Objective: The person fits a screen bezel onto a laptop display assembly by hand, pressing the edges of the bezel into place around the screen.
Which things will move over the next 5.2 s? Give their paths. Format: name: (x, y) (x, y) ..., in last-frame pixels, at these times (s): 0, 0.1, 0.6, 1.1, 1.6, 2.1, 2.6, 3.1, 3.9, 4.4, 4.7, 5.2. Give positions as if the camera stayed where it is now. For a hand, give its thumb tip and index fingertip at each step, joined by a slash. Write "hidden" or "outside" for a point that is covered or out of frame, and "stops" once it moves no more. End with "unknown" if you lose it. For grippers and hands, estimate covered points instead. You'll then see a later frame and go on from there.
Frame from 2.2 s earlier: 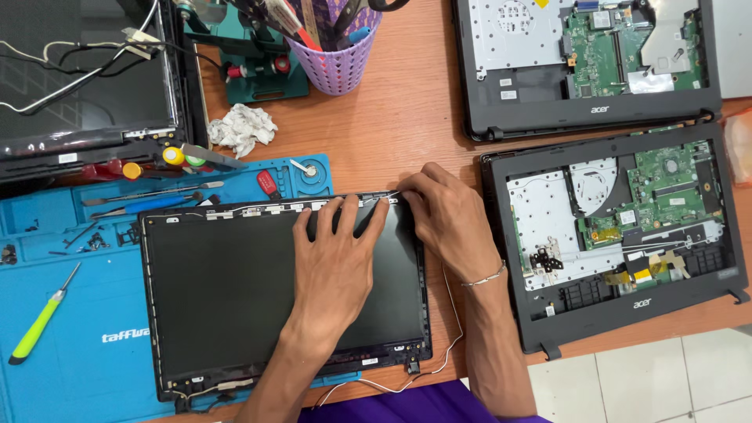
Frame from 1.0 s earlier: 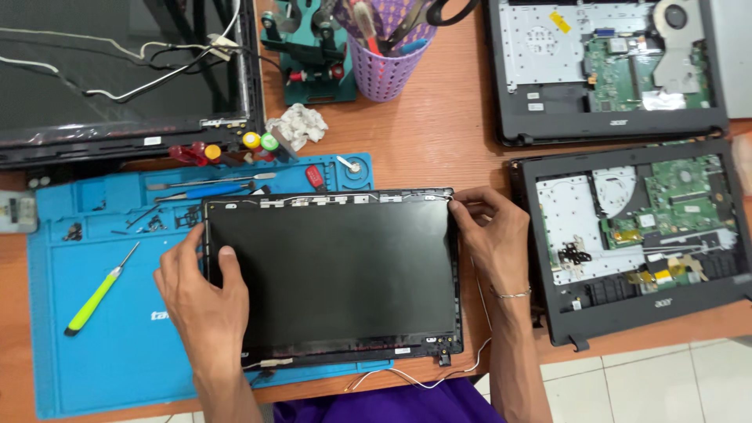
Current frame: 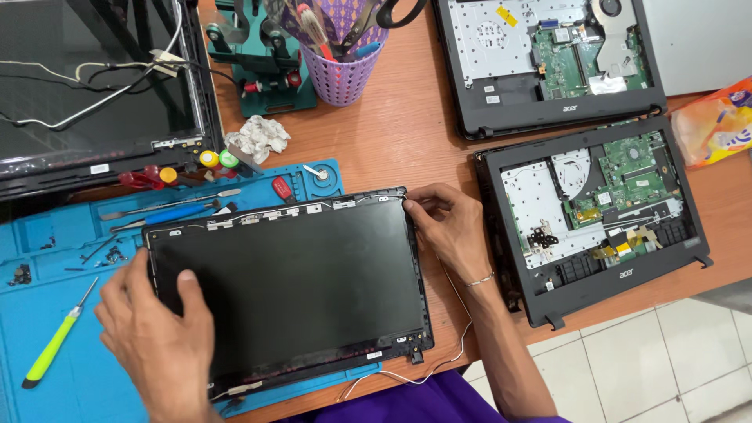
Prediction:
left hand: (190, 283)/(145, 262) (208, 263)/(178, 242) (369, 243)/(365, 207) (377, 233)/(376, 200) (379, 234)/(380, 200) (382, 235)/(380, 199) (382, 236)/(382, 198) (381, 237)/(385, 198) (378, 238)/(390, 200) stops

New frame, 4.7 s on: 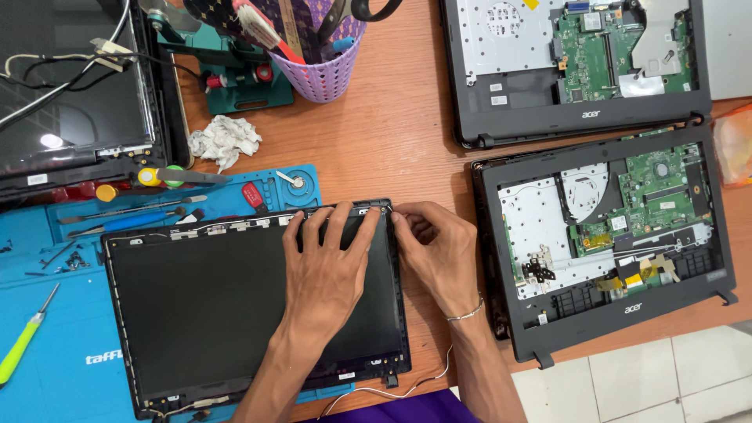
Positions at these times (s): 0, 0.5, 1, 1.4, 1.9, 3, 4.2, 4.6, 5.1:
thin white antenna wire: (451, 345) (452, 347) (450, 349) (452, 351) (456, 349) (440, 349) (429, 355) stops
left hand: (363, 251)/(376, 211) (365, 250)/(377, 210) (363, 251)/(377, 209) (363, 251)/(379, 208) (361, 250)/(381, 210) (347, 246)/(383, 208) (345, 246)/(381, 213) (331, 247)/(377, 207) (331, 250)/(376, 208)
right hand: (396, 215)/(398, 206) (396, 214)/(398, 207) (394, 215)/(396, 207) (397, 215)/(398, 210) (399, 224)/(399, 214) (391, 250)/(396, 230) (401, 256)/(399, 239) (395, 253)/(397, 234) (393, 248)/(397, 229)

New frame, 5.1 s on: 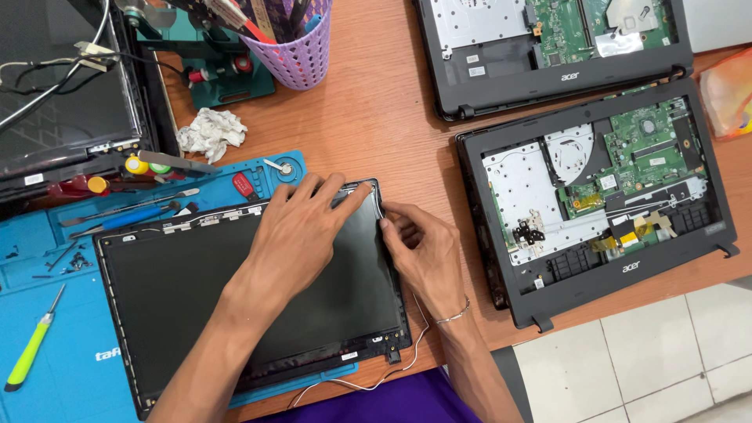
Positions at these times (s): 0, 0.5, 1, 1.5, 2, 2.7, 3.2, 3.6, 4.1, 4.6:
thin white antenna wire: (427, 324) (426, 323) (427, 322) (427, 321) (426, 323) (437, 336) (436, 350) stops
left hand: (322, 229)/(363, 183) (326, 225)/(365, 179) (335, 222)/(368, 183) (338, 218)/(369, 180) (341, 227)/(369, 182) (342, 224)/(370, 180) (341, 223)/(369, 183) (341, 220)/(368, 181) (337, 214)/(367, 183) (333, 217)/(363, 185)

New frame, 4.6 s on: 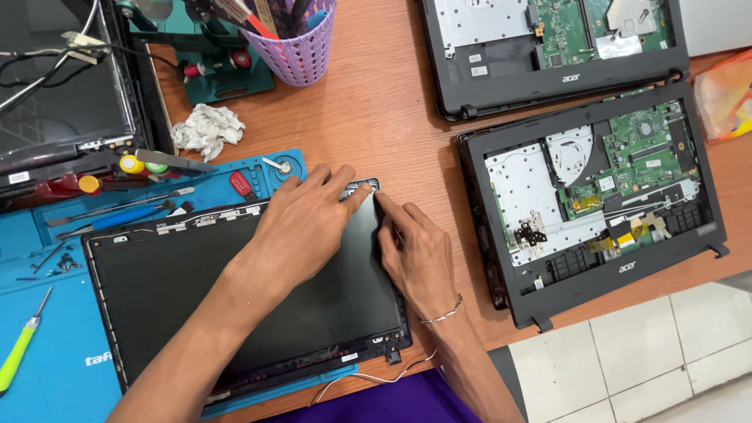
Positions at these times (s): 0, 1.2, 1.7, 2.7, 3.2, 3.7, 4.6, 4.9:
left hand: (333, 216)/(363, 183) (332, 225)/(363, 186) (335, 226)/(362, 184) (332, 219)/(365, 183) (326, 226)/(355, 188) (314, 223)/(340, 194) (322, 223)/(338, 194) (329, 218)/(350, 185)

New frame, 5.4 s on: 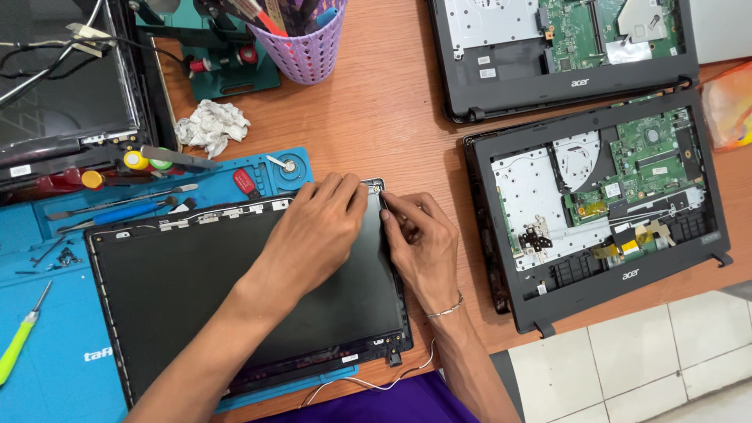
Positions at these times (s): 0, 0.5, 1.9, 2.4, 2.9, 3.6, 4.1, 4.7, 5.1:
left hand: (338, 219)/(355, 190) (352, 208)/(368, 185) (358, 211)/(369, 189) (354, 210)/(365, 188) (351, 211)/(363, 188) (349, 215)/(370, 182) (355, 209)/(360, 194) (343, 212)/(363, 188) (341, 215)/(361, 189)
right hand: (385, 213)/(385, 190) (385, 215)/(390, 193) (391, 225)/(391, 207) (386, 221)/(389, 198) (390, 217)/(387, 192) (388, 221)/(383, 194) (388, 224)/(387, 202) (388, 216)/(393, 196) (387, 211)/(387, 190)

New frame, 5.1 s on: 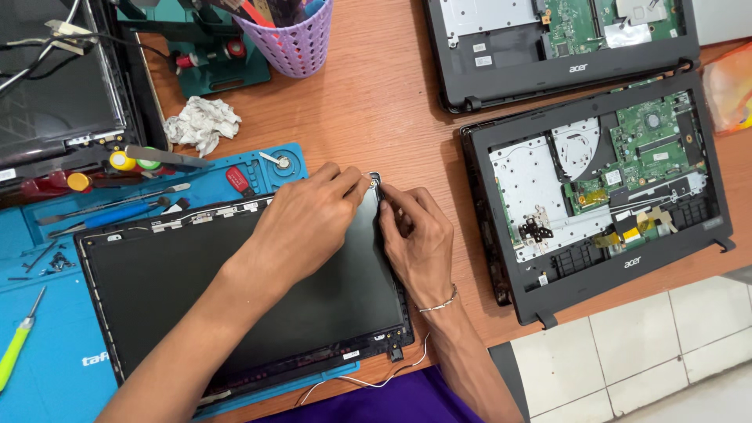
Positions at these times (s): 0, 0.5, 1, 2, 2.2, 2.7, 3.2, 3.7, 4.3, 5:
left hand: (338, 209)/(357, 182) (345, 212)/(354, 189) (331, 216)/(358, 179) (357, 189)/(370, 183) (355, 191)/(370, 182) (349, 191)/(371, 185) (356, 188)/(361, 187) (347, 198)/(368, 185) (354, 212)/(367, 180) (345, 214)/(373, 180)
right hand: (384, 204)/(384, 183) (386, 205)/(382, 183) (381, 216)/(378, 183) (393, 231)/(389, 212) (390, 234)/(385, 215) (383, 211)/(395, 206) (387, 209)/(395, 205) (395, 206)/(400, 209) (399, 220)/(402, 228) (385, 227)/(393, 210)

